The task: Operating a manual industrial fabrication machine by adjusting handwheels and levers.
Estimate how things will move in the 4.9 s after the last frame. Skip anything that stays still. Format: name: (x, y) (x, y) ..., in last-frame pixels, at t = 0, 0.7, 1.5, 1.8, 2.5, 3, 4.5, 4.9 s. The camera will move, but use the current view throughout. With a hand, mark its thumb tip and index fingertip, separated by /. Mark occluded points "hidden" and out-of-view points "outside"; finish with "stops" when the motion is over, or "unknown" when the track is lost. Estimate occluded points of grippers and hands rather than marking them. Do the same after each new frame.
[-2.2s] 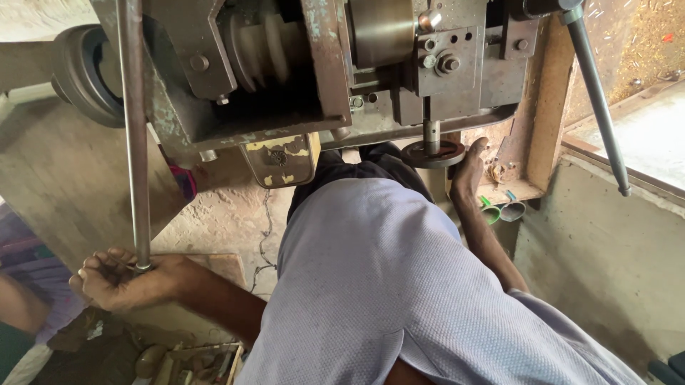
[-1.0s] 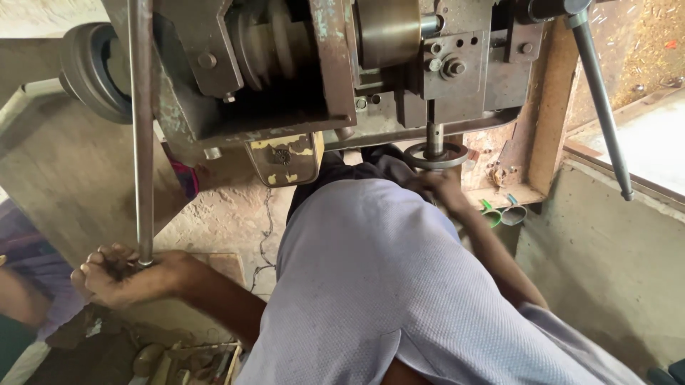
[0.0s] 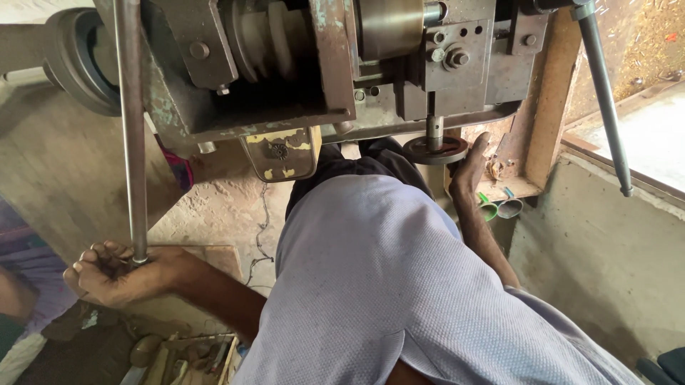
left hand: (90, 282)/(76, 261) (86, 275)/(71, 258) (96, 270)/(80, 263) (103, 256)/(84, 267) (104, 257)/(89, 261) (98, 271)/(83, 259) (104, 253)/(86, 266) (105, 257)/(87, 263)
right hand: (492, 137)/(451, 143) (449, 152)/(440, 152) (444, 162)/(435, 163) (414, 166)/(412, 172) (493, 136)/(451, 142) (414, 157)/(414, 153) (486, 141)/(448, 143) (491, 139)/(449, 144)

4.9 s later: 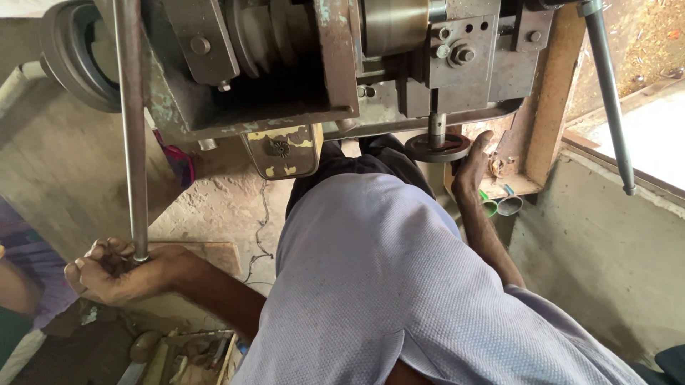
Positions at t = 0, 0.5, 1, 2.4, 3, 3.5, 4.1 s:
left hand: (103, 253)/(84, 259) (104, 253)/(86, 259) (117, 241)/(97, 258) (88, 275)/(80, 255) (110, 251)/(94, 258) (123, 245)/(105, 259) (91, 276)/(87, 254)
right hand: (493, 135)/(451, 140) (416, 154)/(413, 158) (413, 155)/(414, 160) (498, 132)/(455, 136) (424, 147)/(419, 147) (414, 157)/(413, 151) (446, 150)/(440, 149)

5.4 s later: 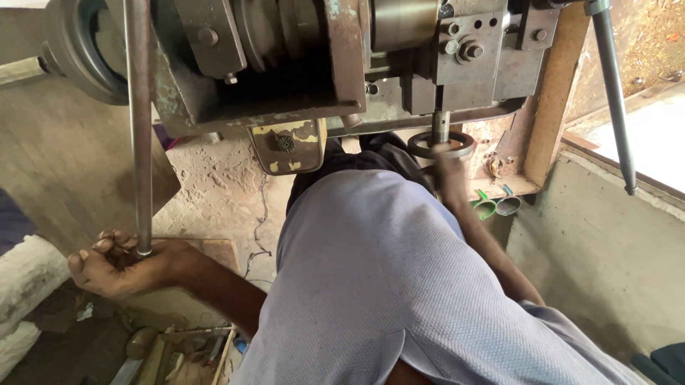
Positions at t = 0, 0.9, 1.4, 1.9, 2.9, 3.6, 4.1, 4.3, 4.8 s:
left hand: (102, 251)/(87, 251) (110, 256)/(97, 244) (98, 250)/(76, 249) (76, 272)/(66, 248) (84, 268)/(76, 245) (124, 241)/(111, 251) (76, 269)/(72, 245) (78, 270)/(75, 243) (78, 276)/(80, 244)
right hand: (442, 145)/(431, 152) (414, 151)/(409, 147) (440, 166)/(435, 166) (470, 139)/(445, 140) (448, 143)/(433, 156) (426, 148)/(421, 144) (446, 149)/(439, 140) (414, 157)/(410, 154) (491, 131)/(452, 136)

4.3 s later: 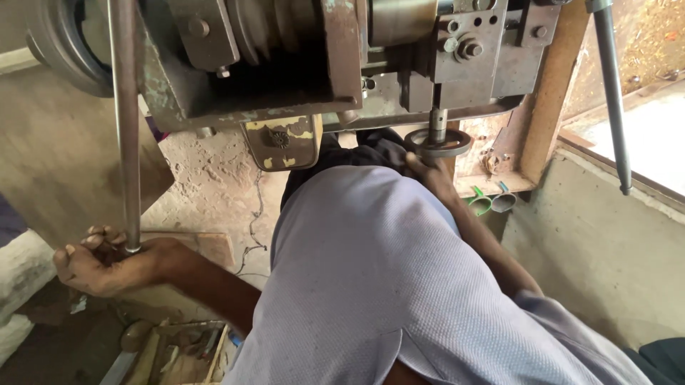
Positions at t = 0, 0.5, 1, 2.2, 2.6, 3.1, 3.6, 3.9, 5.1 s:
left hand: (78, 273)/(74, 245) (78, 278)/(79, 246) (82, 272)/(75, 244) (83, 274)/(75, 245) (83, 275)/(75, 249) (87, 276)/(80, 249) (95, 267)/(90, 245) (96, 268)/(89, 245) (83, 268)/(70, 248)
right hand: (414, 157)/(410, 153) (492, 131)/(453, 135) (455, 138)/(435, 147) (454, 155)/(446, 144) (476, 137)/(447, 141) (499, 130)/(455, 135) (437, 144)/(431, 147) (421, 163)/(413, 162) (492, 133)/(454, 134)

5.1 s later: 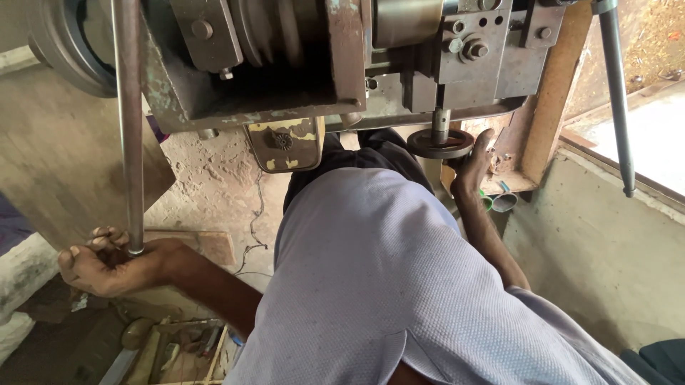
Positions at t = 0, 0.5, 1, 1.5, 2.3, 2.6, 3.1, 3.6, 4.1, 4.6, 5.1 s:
long steel lever: (131, 125) (132, 127) (135, 127) (147, 128) (131, 127) (135, 129) (135, 130) (134, 129) (139, 128) (131, 129) (126, 127)
left hand: (79, 268)/(66, 247) (82, 271)/(76, 246) (92, 258)/(82, 243) (115, 239)/(106, 242) (80, 277)/(72, 247) (81, 271)/(73, 247) (84, 278)/(80, 248) (84, 270)/(74, 243) (111, 238)/(97, 253) (98, 251)/(82, 249) (74, 276)/(73, 244)
right hand: (491, 134)/(454, 135) (495, 131)/(453, 133) (450, 148)/(442, 149) (429, 148)/(421, 138) (486, 137)/(451, 137) (496, 133)/(454, 135) (496, 131)/(452, 133) (455, 148)/(444, 153) (432, 152)/(423, 143) (437, 148)/(434, 140) (491, 133)/(452, 134)

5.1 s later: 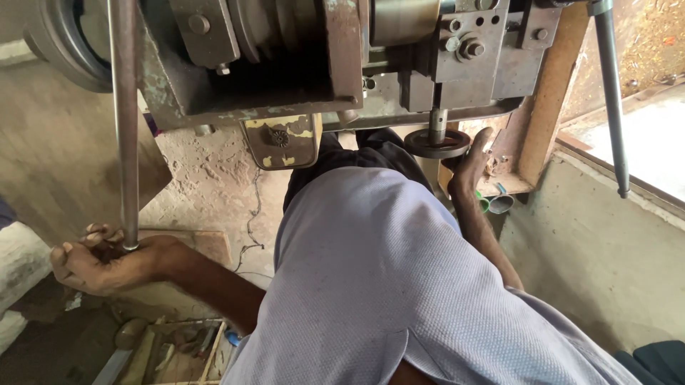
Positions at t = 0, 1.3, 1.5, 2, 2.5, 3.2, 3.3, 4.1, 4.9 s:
long steel lever: (126, 123) (130, 120) (145, 121) (125, 118) stops
left hand: (72, 272)/(71, 240) (95, 231)/(88, 231) (126, 229)/(108, 245) (82, 255)/(71, 242) (71, 261)/(63, 241) (80, 263)/(77, 236) (90, 253)/(81, 239) (97, 238)/(78, 247) (73, 260)/(77, 235)
right hand: (490, 133)/(451, 134) (421, 155)/(414, 152) (434, 145)/(423, 138) (432, 148)/(429, 139) (491, 131)/(450, 132) (438, 142)/(428, 148) (407, 145)/(408, 154) (414, 153)/(410, 148) (488, 131)/(449, 132)

